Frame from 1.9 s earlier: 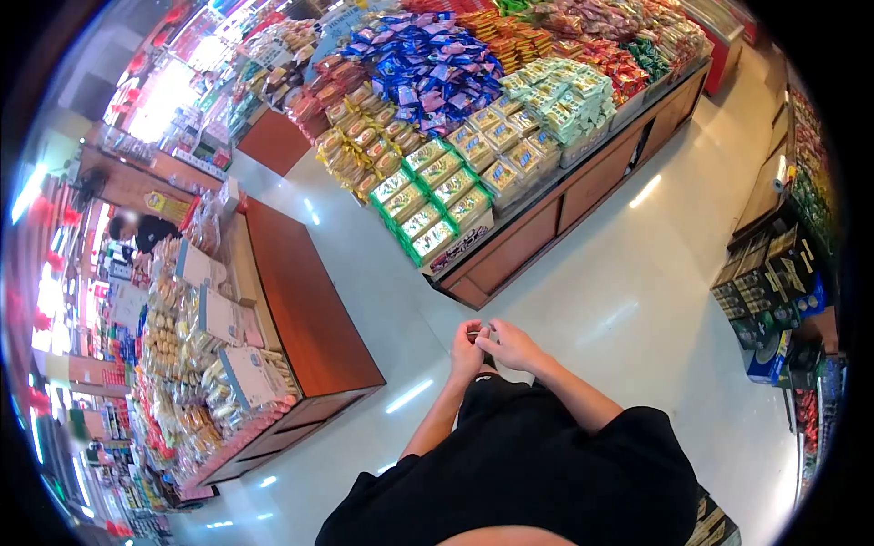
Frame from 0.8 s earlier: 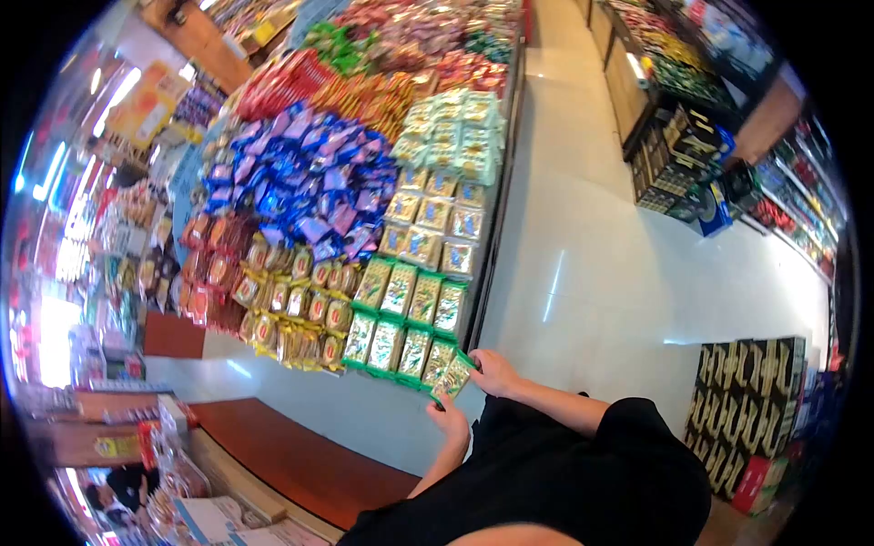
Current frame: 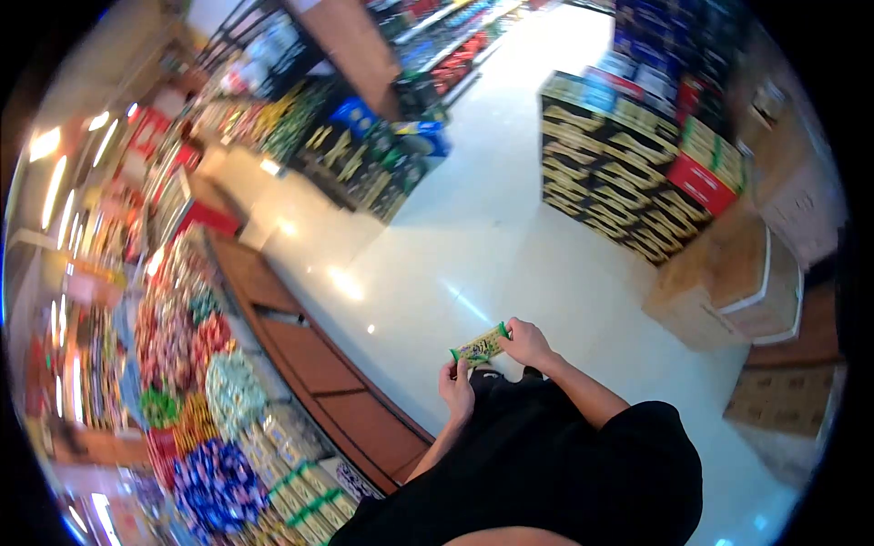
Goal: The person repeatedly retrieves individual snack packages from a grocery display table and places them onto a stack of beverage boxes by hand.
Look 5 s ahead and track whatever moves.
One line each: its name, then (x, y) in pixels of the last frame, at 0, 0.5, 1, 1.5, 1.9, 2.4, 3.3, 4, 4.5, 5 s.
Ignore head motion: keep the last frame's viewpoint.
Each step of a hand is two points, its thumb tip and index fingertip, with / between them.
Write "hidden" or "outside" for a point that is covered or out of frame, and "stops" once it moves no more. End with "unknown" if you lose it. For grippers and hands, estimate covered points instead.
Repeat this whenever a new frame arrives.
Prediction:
green-edged cracker packet: (481, 347) (581, 261) (662, 186) (701, 150) stops
left hand: (461, 362)/(460, 361) (561, 251)/(558, 253) (648, 178)/(647, 171) (692, 144)/(689, 136) (693, 142)/(688, 135) (671, 147)/(664, 140) (535, 358)/(525, 358) (407, 492)/(405, 493) (341, 496)/(341, 497) (315, 496)/(317, 503)
right hand: (500, 340)/(510, 334) (601, 266)/(610, 269) (675, 195)/(680, 197) (713, 159)/(720, 160) (713, 151)/(721, 149) (701, 149)/(708, 141) (537, 367)/(527, 360) (390, 494)/(381, 488) (314, 492)/(307, 481) (294, 484)/(288, 475)

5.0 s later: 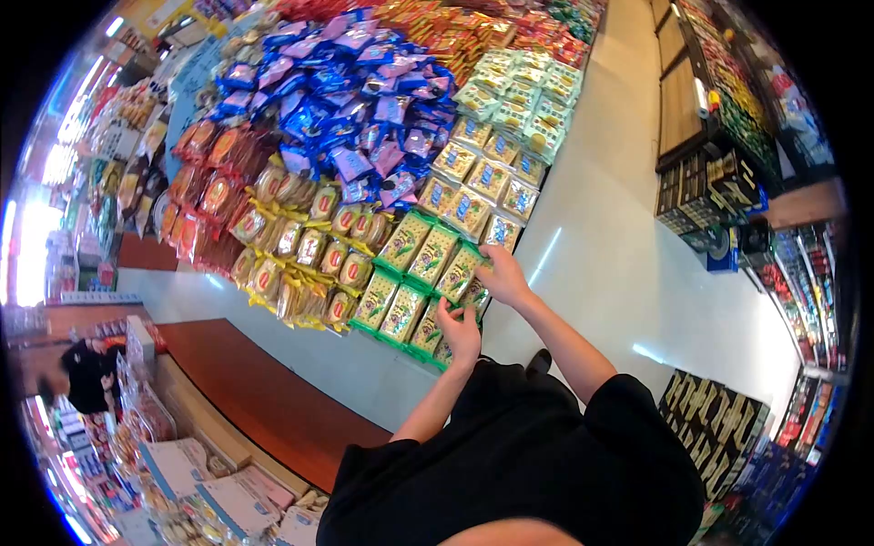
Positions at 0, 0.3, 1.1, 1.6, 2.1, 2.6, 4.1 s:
green-edged cracker packet: (460, 273) (486, 302) (664, 444) (669, 485) (690, 523) (701, 535) hidden
left hand: (470, 306)/(444, 298) (482, 325)/(464, 317) (666, 448)/(668, 438) (680, 484)/(683, 479) (700, 520)/(706, 517) (709, 533)/(713, 529) (678, 473)/(676, 467)
right hand: (478, 269)/(483, 250) (517, 304)/(521, 290) (667, 467)/(669, 467) (667, 501)/(664, 503) (689, 533)/(686, 536) (700, 545)/outside (686, 488)/(687, 472)

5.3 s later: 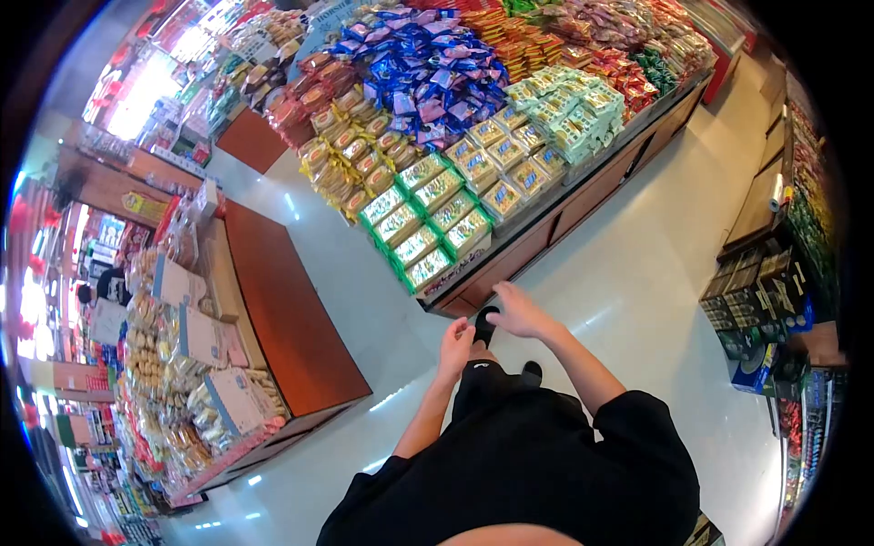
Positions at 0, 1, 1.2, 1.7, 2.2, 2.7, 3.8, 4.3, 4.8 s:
green-edged cracker packet: (414, 246) (437, 203) (478, 249) (607, 461) outside outside outside stops
left hand: (472, 328)/(466, 319) (425, 229)/(416, 224) (461, 261)/(453, 251) (595, 451)/(606, 428) outside/(624, 545) outside outside outside outside
right hand: (491, 316)/(498, 284) (451, 203)/(457, 199) (497, 257)/(503, 252) (607, 477)/(609, 477) outside outside outside outside outside

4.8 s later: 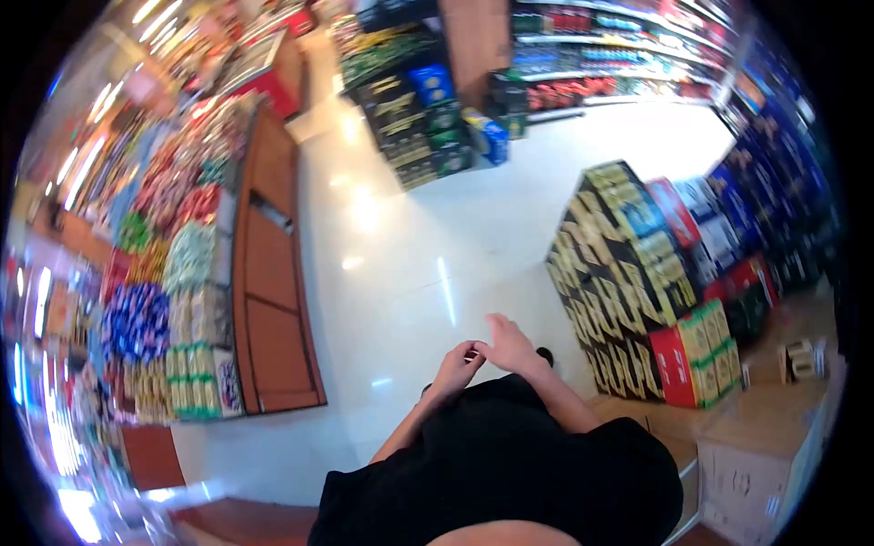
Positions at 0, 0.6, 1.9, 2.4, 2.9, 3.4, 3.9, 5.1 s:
green-edged cracker packet: (203, 360) (203, 360) (204, 363) (214, 350) (311, 326) (455, 353) (606, 360) (716, 379)
left hand: (483, 355)/(482, 346) (323, 370)/(320, 362) (208, 368)/(210, 376) (216, 360)/(215, 361) (305, 335)/(301, 324) (440, 344)/(445, 322) (592, 345)/(603, 332) (711, 378)/(711, 361)
right hand: (481, 345)/(490, 317) (304, 370)/(296, 365) (195, 358)/(195, 352) (205, 340)/(209, 337) (311, 322)/(319, 318) (463, 372)/(473, 372) (616, 377)/(621, 382) (715, 386)/(724, 392)

